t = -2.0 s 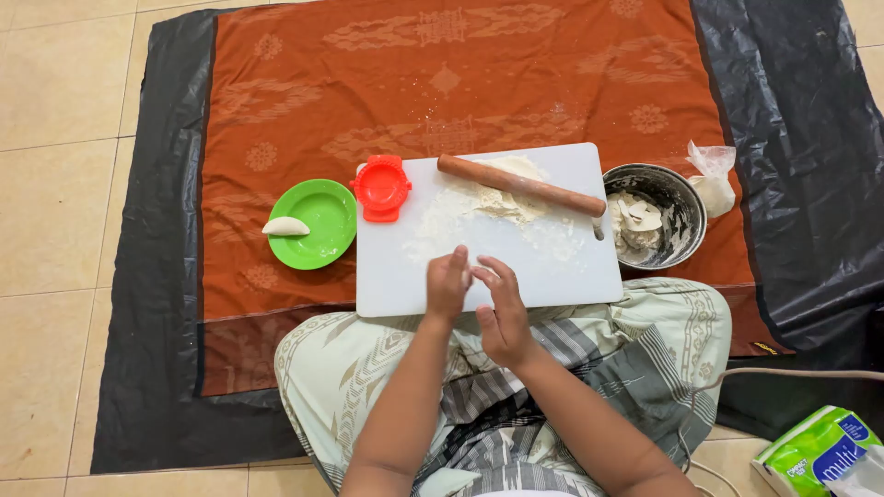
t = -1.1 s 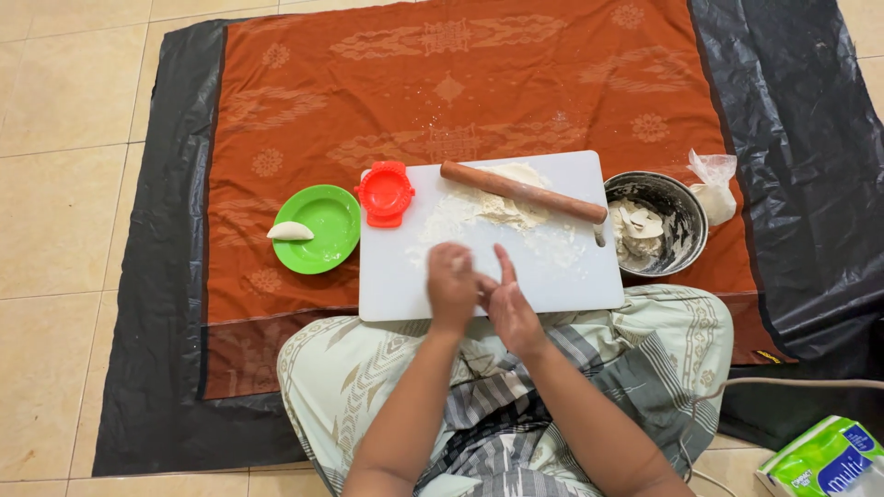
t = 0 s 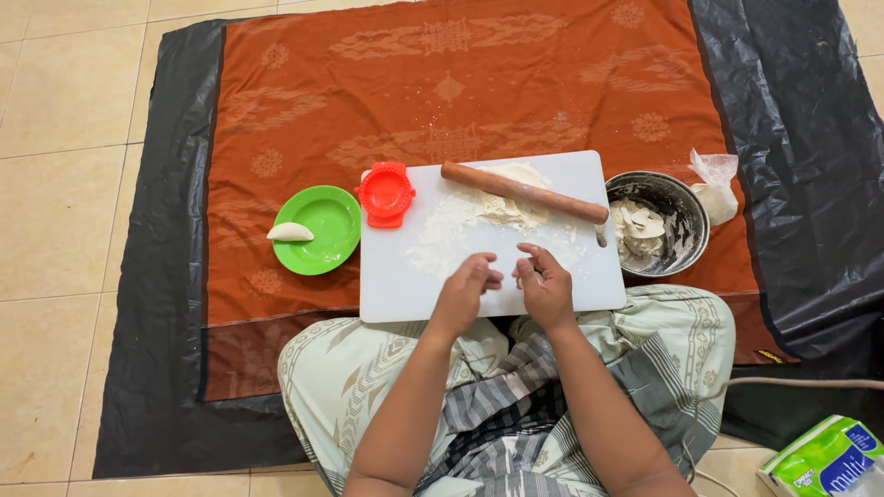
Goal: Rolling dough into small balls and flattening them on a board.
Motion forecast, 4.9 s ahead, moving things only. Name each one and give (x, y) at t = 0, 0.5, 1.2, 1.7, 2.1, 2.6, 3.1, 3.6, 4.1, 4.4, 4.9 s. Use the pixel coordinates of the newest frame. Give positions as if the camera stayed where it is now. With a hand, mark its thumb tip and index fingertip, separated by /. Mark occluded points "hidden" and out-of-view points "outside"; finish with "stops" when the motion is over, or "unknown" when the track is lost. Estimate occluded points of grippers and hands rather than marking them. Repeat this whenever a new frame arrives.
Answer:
small dough ball: (499, 284) (515, 280) (479, 286) (547, 279) (465, 267) (481, 285) (537, 284) (445, 276) (496, 286) (524, 291) (452, 279)
left hand: (484, 262)/(497, 259) (504, 276)/(505, 253) (463, 250)/(477, 251) (478, 264)/(469, 228) (473, 260)/(470, 245) (469, 258)/(485, 264) (494, 272)/(498, 264) (459, 255)/(465, 280) (478, 262)/(485, 255) (492, 272)/(494, 263) (460, 261)/(467, 266)
right hand: (520, 260)/(517, 250) (541, 261)/(531, 245) (481, 295)/(473, 267) (524, 263)/(536, 266) (521, 289)/(504, 244) (488, 321)/(478, 277) (512, 273)/(532, 262) (513, 287)/(489, 271) (502, 275)/(495, 279) (494, 281)/(510, 294) (512, 290)/(494, 251)

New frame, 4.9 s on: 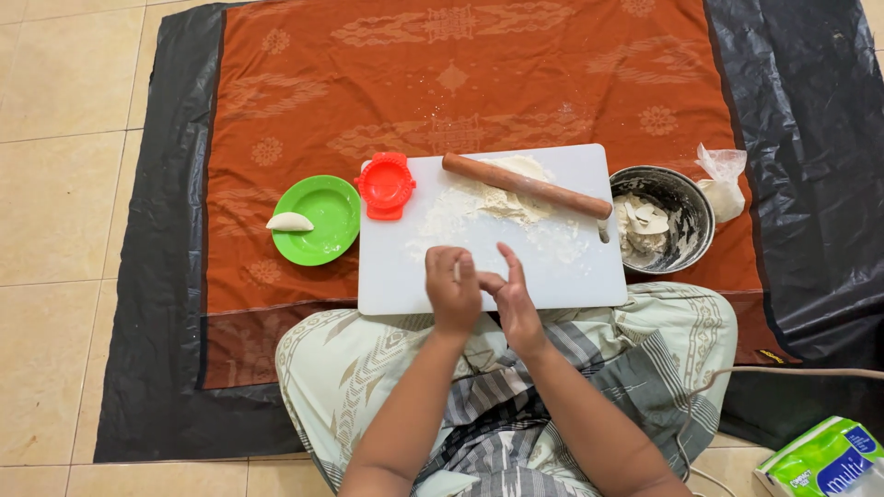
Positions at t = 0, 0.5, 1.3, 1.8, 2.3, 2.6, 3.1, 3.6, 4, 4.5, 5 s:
small dough ball: (457, 272) (494, 290) hidden hidden (529, 281) (456, 269) (497, 275) (536, 281) (489, 272) (488, 287) (527, 288)
left hand: (465, 254)/(473, 259) (490, 254)/(489, 249) (474, 251)/(481, 265) (488, 256)/(485, 247) (513, 270)/(511, 251) (467, 245)/(473, 263) (471, 250)/(485, 250) (484, 257)/(501, 256) (501, 266)/(493, 240) (478, 255)/(489, 263) (496, 263)/(493, 257)
right hand: (517, 285)/(500, 245) (504, 278)/(488, 269) (536, 279)/(500, 243) (494, 277)/(488, 275) (555, 246)/(545, 241) (517, 280)/(496, 251) (503, 274)/(491, 278) (505, 269)/(534, 261) (539, 274)/(522, 249) (495, 308)/(487, 269) (498, 280)/(523, 278)

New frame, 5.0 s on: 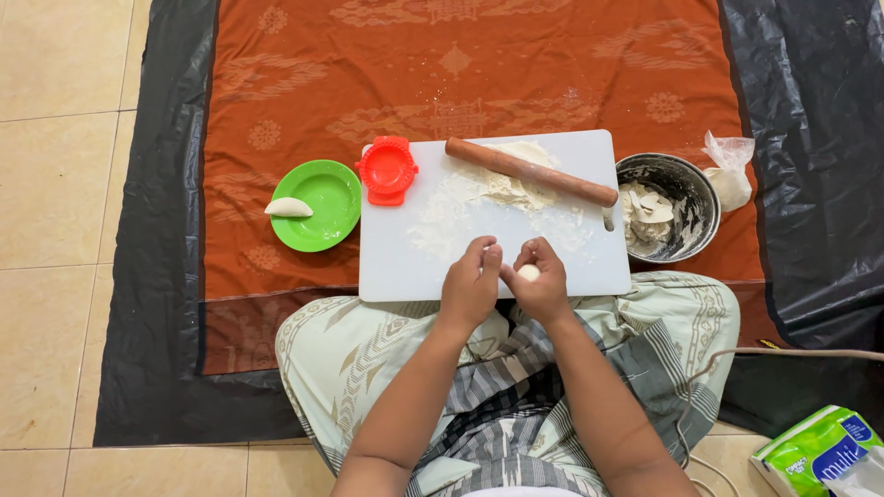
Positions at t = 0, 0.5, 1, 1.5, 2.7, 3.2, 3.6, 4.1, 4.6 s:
small dough ball: (529, 273) (459, 255) (485, 256) (511, 257) (478, 284) (475, 264) (471, 275) (487, 272) (484, 274)
left hand: (498, 248)/(495, 242) (475, 233)/(475, 245) (483, 243)/(491, 234) (515, 262)/(511, 235) (477, 243)/(504, 247) (478, 244)/(472, 230) (463, 246)/(460, 231) (485, 255)/(479, 243) (477, 247)/(471, 240)
right hand: (499, 265)/(525, 263) (494, 281)/(486, 244) (501, 265)/(496, 270) (535, 261)/(528, 231) (490, 280)/(490, 259) (471, 279)/(476, 272) (464, 290)/(477, 262) (474, 288)/(487, 258) (484, 283)/(487, 260)

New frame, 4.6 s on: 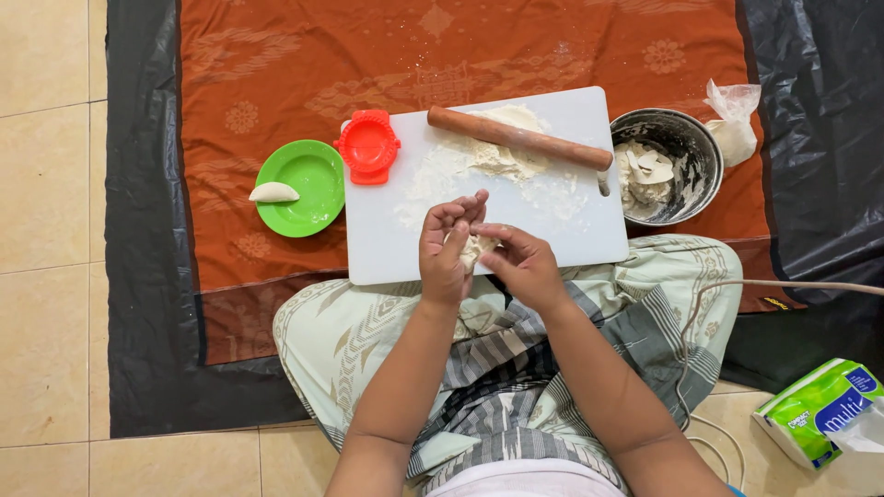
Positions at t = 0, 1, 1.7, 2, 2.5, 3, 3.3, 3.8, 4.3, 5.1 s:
small dough ball: (475, 250) (452, 239) (440, 224) stops
large lump of dough: (644, 173) (644, 173) (637, 160) (636, 158) (642, 162) (641, 159) (653, 156) (645, 157) stops
left hand: (466, 223)/(460, 215) (448, 209)/(457, 218) (429, 202)/(432, 202) stops
right hand: (476, 259)/(478, 235) (639, 167)/(656, 154) (646, 162)/(651, 153) (636, 171)/(643, 157) (640, 171)/(652, 163) (636, 173)/(629, 158) (650, 162)/(660, 143) (645, 171)/(647, 161) (646, 169)/(643, 155) (628, 166)/(639, 153)

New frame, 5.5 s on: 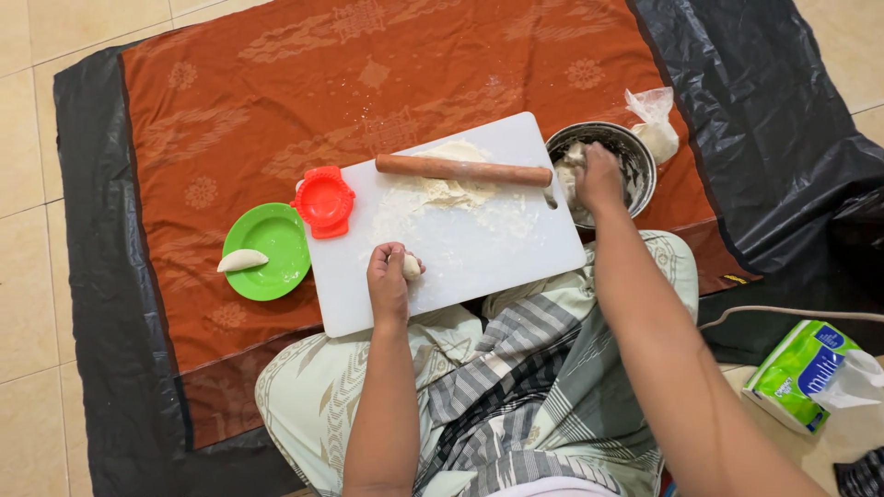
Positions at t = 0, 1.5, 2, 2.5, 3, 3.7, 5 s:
large lump of dough: (570, 170) (567, 174) (565, 175) (574, 173) (567, 173) (581, 173) (578, 188)
right hand: (577, 168)/(587, 148) (569, 187)/(574, 159) (571, 183)/(572, 171) (568, 186)/(560, 161) (572, 184)/(571, 183) (572, 178)/(568, 183) (584, 189)/(590, 171)

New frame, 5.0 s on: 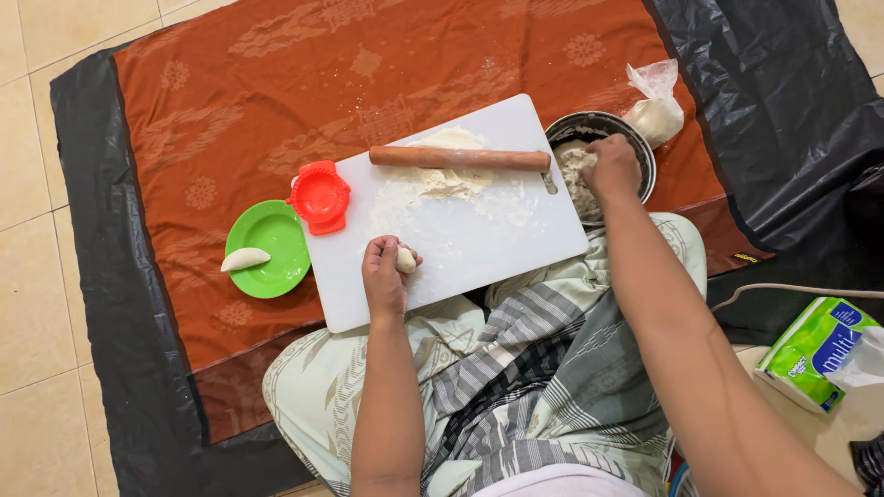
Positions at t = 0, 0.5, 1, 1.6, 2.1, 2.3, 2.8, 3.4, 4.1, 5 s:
right hand: (585, 171)/(591, 152) (581, 167)/(590, 166) (581, 174)/(583, 162) (570, 154)/(578, 147) (553, 174)/(567, 156) (561, 168)/(559, 157) (555, 166)/(555, 167) (551, 177)/(553, 176) (560, 176)/(566, 180) (565, 158)/(589, 140)

